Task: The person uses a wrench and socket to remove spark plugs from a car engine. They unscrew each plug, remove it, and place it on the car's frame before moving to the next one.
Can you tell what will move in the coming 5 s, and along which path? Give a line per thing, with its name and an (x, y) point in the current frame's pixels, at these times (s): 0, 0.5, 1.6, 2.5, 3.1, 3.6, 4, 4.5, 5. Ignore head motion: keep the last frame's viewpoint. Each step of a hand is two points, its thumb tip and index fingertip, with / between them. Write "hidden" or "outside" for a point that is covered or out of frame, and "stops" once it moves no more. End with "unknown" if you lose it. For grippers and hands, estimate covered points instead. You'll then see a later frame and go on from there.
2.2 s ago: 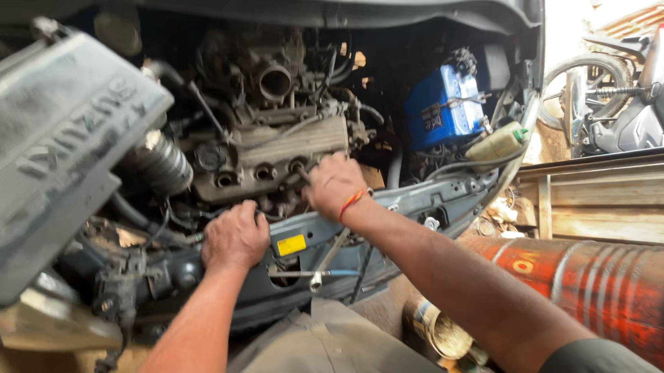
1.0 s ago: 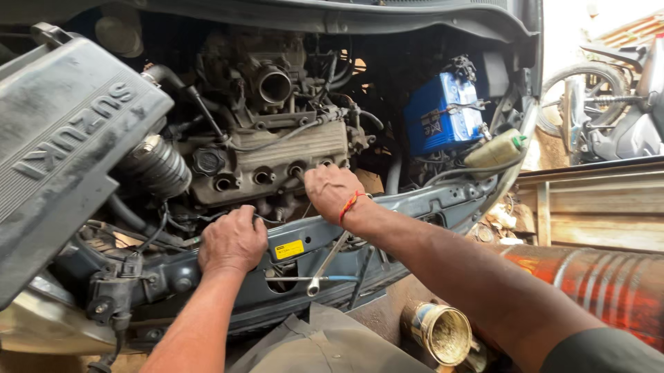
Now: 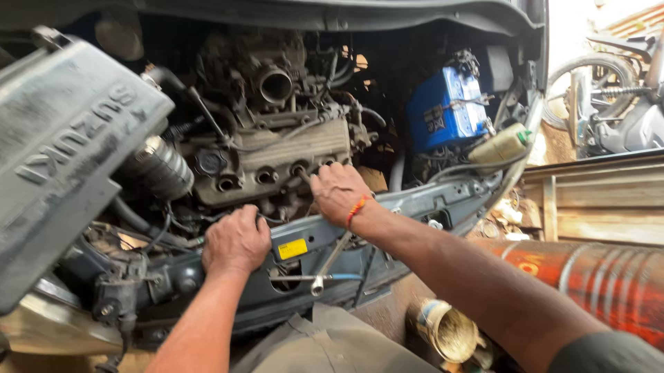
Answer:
left hand: (262, 216)/(253, 210) (263, 216)/(252, 213) (264, 216)/(255, 213) (264, 216)/(255, 213) (267, 215)/(255, 210) (265, 212)/(255, 211) (269, 209)/(258, 200) (288, 187)/(287, 189) (274, 177)/(272, 175)
right hand: (315, 197)/(322, 183) (293, 191)/(308, 172) (303, 167)/(315, 175) (307, 188)/(319, 182) (309, 170)/(317, 167) (321, 183)/(325, 174) (302, 179)/(314, 164) (311, 207)/(303, 198) (309, 210)/(294, 179)

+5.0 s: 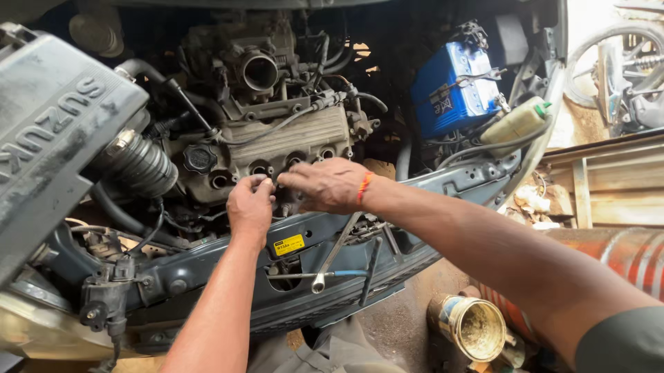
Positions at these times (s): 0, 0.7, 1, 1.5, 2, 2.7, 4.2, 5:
silver double-ended ring wrench: (341, 241) (327, 237) (264, 234) (229, 227) (230, 211) (229, 163) (387, 104) (382, 133)
left hand: (268, 180)/(266, 178) (266, 211)/(258, 199) (206, 233)/(220, 226) (156, 225)/(181, 225) (154, 203)/(177, 205) (170, 107)/(188, 125) (414, 89)/(392, 114) (381, 147)/(373, 136)
right hand: (303, 210)/(285, 181) (357, 227)/(364, 217) (308, 235)/(306, 228) (305, 192)/(308, 169) (307, 194)/(295, 174) (299, 183)/(289, 173) (298, 166)/(285, 170) (391, 165)/(394, 155)

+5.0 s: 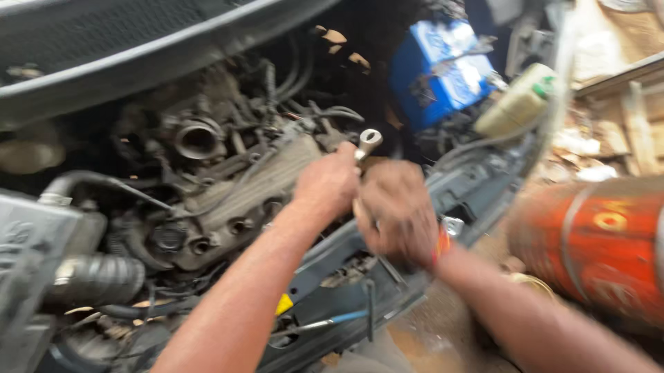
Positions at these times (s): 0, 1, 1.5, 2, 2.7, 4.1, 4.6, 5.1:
long metal spark plug socket: hidden (277, 220) hidden hidden (266, 220) (269, 225) (268, 226) (266, 236)
silver double-ended ring wrench: (358, 155) (313, 200) (319, 213) (321, 212) (306, 211) (293, 327) (295, 334) (300, 337)
left hand: (354, 179)/(344, 167) (254, 202)/(281, 217) (267, 199)/(280, 226) (270, 200)/(291, 214) (285, 208)/(268, 216) (287, 215)/(275, 220) (284, 213)/(273, 220) (245, 272)/(232, 274)
right hand: (360, 211)/(361, 199) (334, 196)/(359, 180) (336, 215)/(365, 211) (338, 225)/(357, 207) (323, 222)/(342, 220) (324, 317)/(313, 309) (318, 326)/(311, 314) (256, 217)/(260, 230)

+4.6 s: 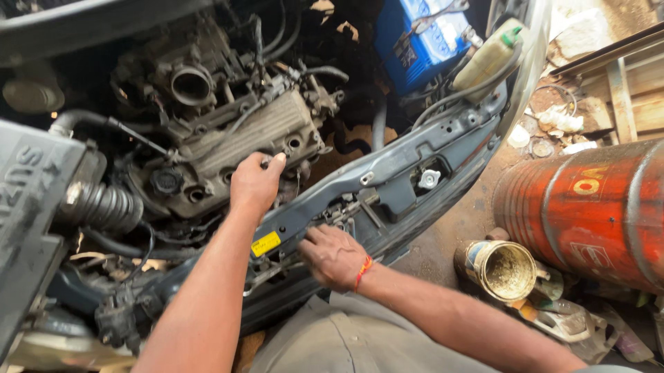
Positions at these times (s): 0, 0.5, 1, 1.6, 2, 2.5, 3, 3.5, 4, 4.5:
long metal spark plug socket: (267, 163) (265, 170) (303, 200) (322, 237) (270, 207) (260, 196) (248, 185) (247, 182) (256, 189) (232, 184)
left hand: (282, 156)/(272, 165) (244, 209)/(232, 212) (253, 210)/(244, 209) (283, 192)/(296, 195) (263, 189)/(267, 186) (259, 183)/(264, 179) (243, 184)/(250, 189) (241, 212)/(237, 204) (245, 214)/(238, 206) (261, 201)/(233, 199)
right hand: (309, 260)/(304, 249) (256, 156)/(260, 171) (327, 205)/(345, 234) (348, 318)/(346, 294) (284, 245)/(285, 236) (268, 226)/(273, 226) (255, 186)/(256, 186) (255, 185)/(256, 183) (255, 191)/(253, 191) (224, 188)/(250, 155)

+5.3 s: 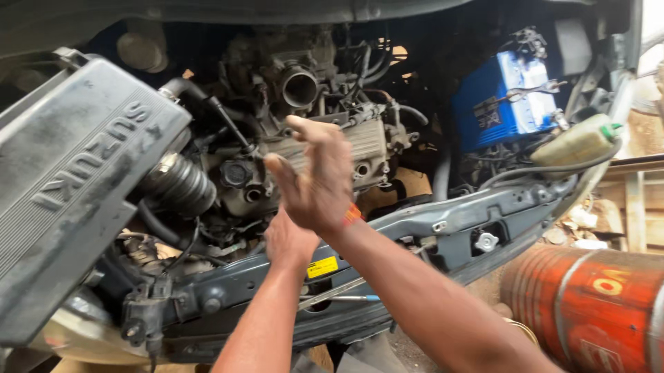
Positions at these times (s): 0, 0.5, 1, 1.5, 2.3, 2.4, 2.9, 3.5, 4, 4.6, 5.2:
long metal spark plug socket: (294, 186) (297, 187) (300, 205) (300, 205) (300, 205) (300, 205) (302, 190) hidden hidden hidden hidden
silver double-ended ring wrench: (344, 287) (344, 287) (335, 302) (337, 301) (365, 223) (366, 197) (352, 165) (353, 141) (342, 133) (283, 126) (303, 141)
left hand: (322, 203)/(299, 198) (311, 189)/(284, 171) (299, 217)/(275, 195) (287, 246)/(269, 221) (273, 209)/(274, 197) (277, 193)/(280, 178) (295, 177)/(312, 185) (349, 174)/(328, 195) (340, 165)/(326, 184) (306, 159)/(311, 173) (293, 177)/(273, 192)
right hand: (267, 160)/(291, 121) (352, 226)/(355, 223) (372, 288)/(366, 283) (366, 284)/(362, 277) (397, 232)/(393, 232) (402, 202)/(398, 206) (379, 138)/(381, 145) (402, 45)/(397, 92) (378, 35)/(384, 77) outside/(243, 34) (365, 119)/(370, 106)

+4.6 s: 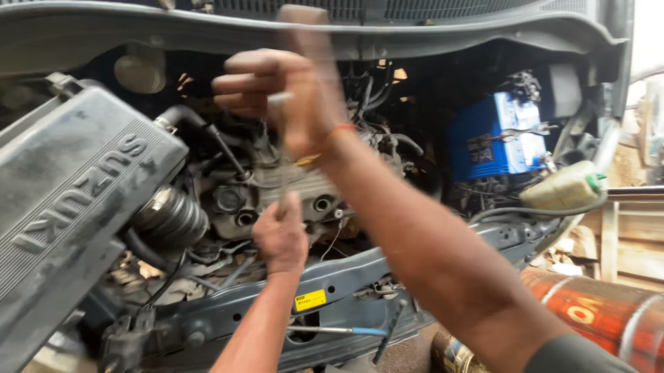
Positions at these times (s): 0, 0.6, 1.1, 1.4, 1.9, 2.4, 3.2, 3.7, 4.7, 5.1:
long metal spark plug socket: hidden hidden (278, 223) (278, 223) (278, 223) (274, 219) (295, 221) (286, 211) (294, 215) (291, 206)
silver double-ended ring wrench: (283, 161) (304, 183) (318, 342) (312, 331) (325, 328) (302, 329) stops
left hand: (302, 191)/(306, 204) (289, 212)/(267, 225) (297, 349)/(270, 351) (298, 337)/(279, 335) (282, 337)/(288, 315) (239, 296)/(234, 277) (229, 272)/(228, 261) (230, 272)/(230, 261) (232, 271)/(234, 261) (237, 270)/(237, 261)
right hand: (305, 38)/(249, 66) (365, 159)/(369, 144) (364, 327)/(351, 309) (349, 323)/(337, 306) (340, 321)/(338, 300) (279, 208)/(261, 231) (305, 229)/(299, 224) (292, 230)/(291, 216) (305, 217)/(298, 217) (300, 219)/(304, 213)

